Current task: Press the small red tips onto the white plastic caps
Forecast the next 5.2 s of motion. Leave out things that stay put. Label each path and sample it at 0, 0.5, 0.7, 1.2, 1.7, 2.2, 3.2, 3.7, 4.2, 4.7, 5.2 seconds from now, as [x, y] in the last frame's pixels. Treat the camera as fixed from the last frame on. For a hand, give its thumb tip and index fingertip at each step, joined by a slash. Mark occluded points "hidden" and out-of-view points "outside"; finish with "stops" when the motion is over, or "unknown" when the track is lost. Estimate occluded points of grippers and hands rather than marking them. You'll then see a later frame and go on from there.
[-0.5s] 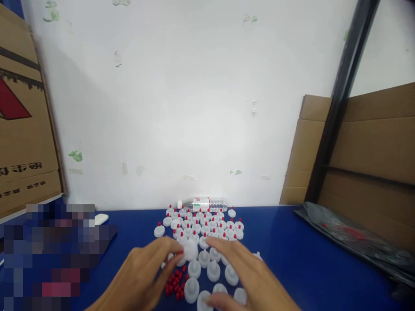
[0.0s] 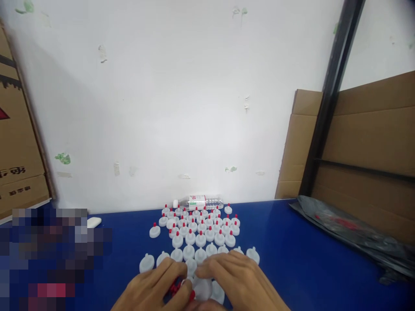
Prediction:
white plastic cap: [202, 289] [206, 294] [247, 241] [252, 290] [249, 291] stops
white plastic cap: [230, 240] [230, 240] [230, 240] [230, 240] [230, 240] [208, 252] hidden hidden hidden hidden hidden
white plastic cap: hidden hidden hidden hidden hidden hidden [231, 222] [201, 280] hidden hidden hidden
white plastic cap: [220, 239] [220, 239] [220, 239] [220, 239] [220, 239] [220, 239] [220, 239] [220, 239] [220, 239] [219, 239] [208, 259]
right hand: [193, 309]/[198, 277] [201, 288]/[210, 276] [239, 249]/[240, 242] [255, 282]/[254, 285] [240, 252]/[229, 240] [205, 261]/[201, 251] [228, 219]/[222, 219] [202, 285]/[194, 276] outside [216, 236]/[217, 245] [200, 272]/[198, 274]

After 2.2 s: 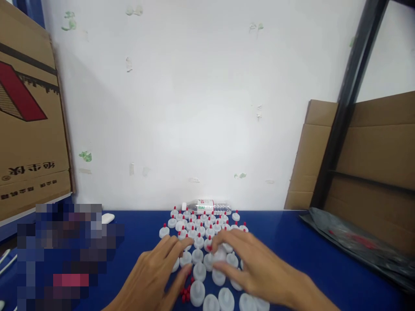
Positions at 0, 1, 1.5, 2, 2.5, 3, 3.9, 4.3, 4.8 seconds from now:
white plastic cap: hidden [243, 229] [216, 283] hidden hidden hidden hidden hidden hidden
white plastic cap: [229, 246] [229, 246] [229, 246] [229, 246] [228, 245] [219, 264] hidden hidden hidden
white plastic cap: hidden hidden hidden [236, 238] [236, 238] [236, 238] [237, 234] [223, 267] [220, 272]
left hand: [186, 265]/[193, 248] [190, 272]/[192, 281] [163, 238]/[165, 242] [160, 242]/[160, 256] [162, 235]/[162, 250] [187, 266]/[193, 263] [189, 277]/[192, 284] [178, 251]/[184, 258] [177, 249]/[182, 258]
right hand: [219, 265]/[215, 255] [239, 226]/[233, 225] [217, 288]/[209, 278] outside [227, 241]/[227, 251] [213, 276]/[211, 277] [235, 238]/[229, 226] [219, 266]/[221, 264] [220, 266]/[216, 265]

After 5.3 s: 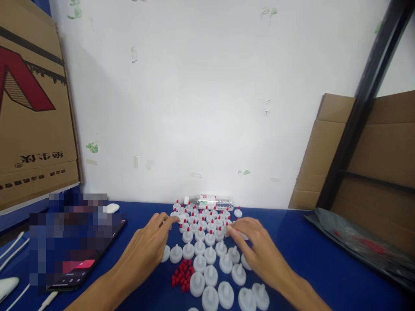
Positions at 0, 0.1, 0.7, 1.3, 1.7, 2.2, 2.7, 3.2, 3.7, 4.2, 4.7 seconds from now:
white plastic cap: [167, 223] [167, 223] [166, 225] [159, 230] [200, 247] hidden hidden hidden hidden hidden hidden
white plastic cap: hidden hidden hidden hidden hidden hidden [221, 249] [222, 249] [225, 275] [228, 274] [224, 275]
left hand: [164, 228]/[178, 223] [160, 226]/[174, 218] [157, 227]/[171, 216] [158, 222]/[161, 226] [188, 268]/[203, 257] [180, 240]/[184, 250] [178, 254]/[185, 260] [183, 267]/[186, 275] [182, 264]/[185, 274] stops
right hand: [230, 232]/[226, 237] [241, 218]/[234, 223] [243, 217]/[240, 227] [243, 216]/[237, 211] [207, 282]/[202, 244] [225, 242]/[219, 233] [231, 234]/[228, 230] [226, 245]/[226, 246] [222, 259]/[225, 264] [223, 256]/[228, 262] [219, 267]/[225, 268]

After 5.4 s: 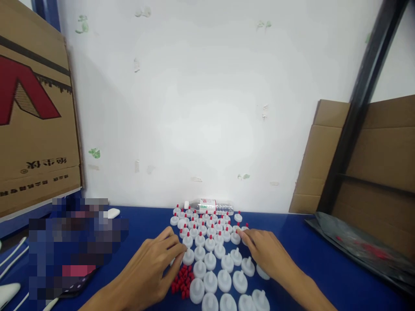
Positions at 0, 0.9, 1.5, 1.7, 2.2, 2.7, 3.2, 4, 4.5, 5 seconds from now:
white plastic cap: hidden [240, 231] [242, 232] [252, 248] [257, 276] [254, 281] stops
white plastic cap: hidden [248, 231] [248, 231] [248, 231] [248, 231] [246, 231] [233, 231] hidden hidden hidden
white plastic cap: hidden hidden hidden hidden hidden hidden hidden [250, 224] [251, 244] [279, 271]
left hand: [179, 252]/[185, 260] [191, 274]/[195, 284] [183, 269]/[187, 275] [184, 265]/[186, 273] [186, 263]/[183, 278] [185, 262]/[183, 277] [184, 262]/[185, 275] [182, 257]/[182, 272] [184, 261]/[191, 268] [186, 261]/[188, 270]
right hand: [242, 229]/[243, 240] [204, 289]/[196, 272] [240, 232]/[236, 232] [246, 243]/[248, 245] [253, 276]/[252, 272] [247, 224]/[243, 225] [233, 242]/[228, 239] [242, 226]/[241, 227] [252, 237]/[247, 241] [270, 257]/[259, 242]

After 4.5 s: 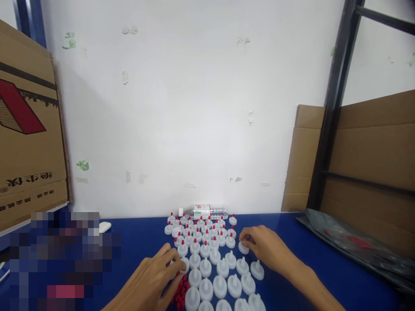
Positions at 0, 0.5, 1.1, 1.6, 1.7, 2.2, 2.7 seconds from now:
white plastic cap: [244, 247] [268, 271] [268, 295] stops
white plastic cap: [230, 242] [230, 242] [230, 242] [225, 253] [215, 283] hidden hidden
left hand: [177, 272]/[185, 278] [180, 272]/[182, 280] [181, 275]/[184, 285] [184, 271]/[189, 259] [194, 284]/[193, 269] [198, 286]/[192, 295] [176, 265]/[174, 292]
right hand: [245, 240]/[241, 245] [262, 258]/[252, 244] [236, 239]/[231, 240] [219, 262]/[221, 257] [207, 290]/[210, 282] [204, 309]/[206, 309] [238, 235]/[232, 238]

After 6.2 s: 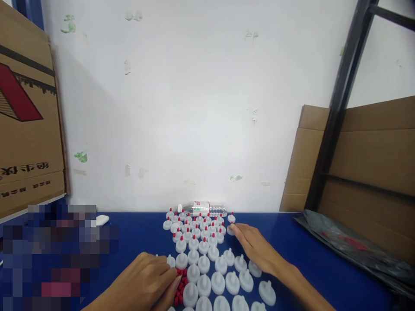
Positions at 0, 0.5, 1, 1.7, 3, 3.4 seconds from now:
white plastic cap: [231, 230] [206, 281] [200, 285] hidden hidden hidden
left hand: [174, 277]/[167, 298] [190, 286]/[194, 275] unknown
right hand: [234, 226]/[228, 231] [209, 289]/[209, 290] [210, 289]/[207, 297] [234, 226]/[227, 224] [235, 222]/[231, 221] [232, 223]/[227, 221]

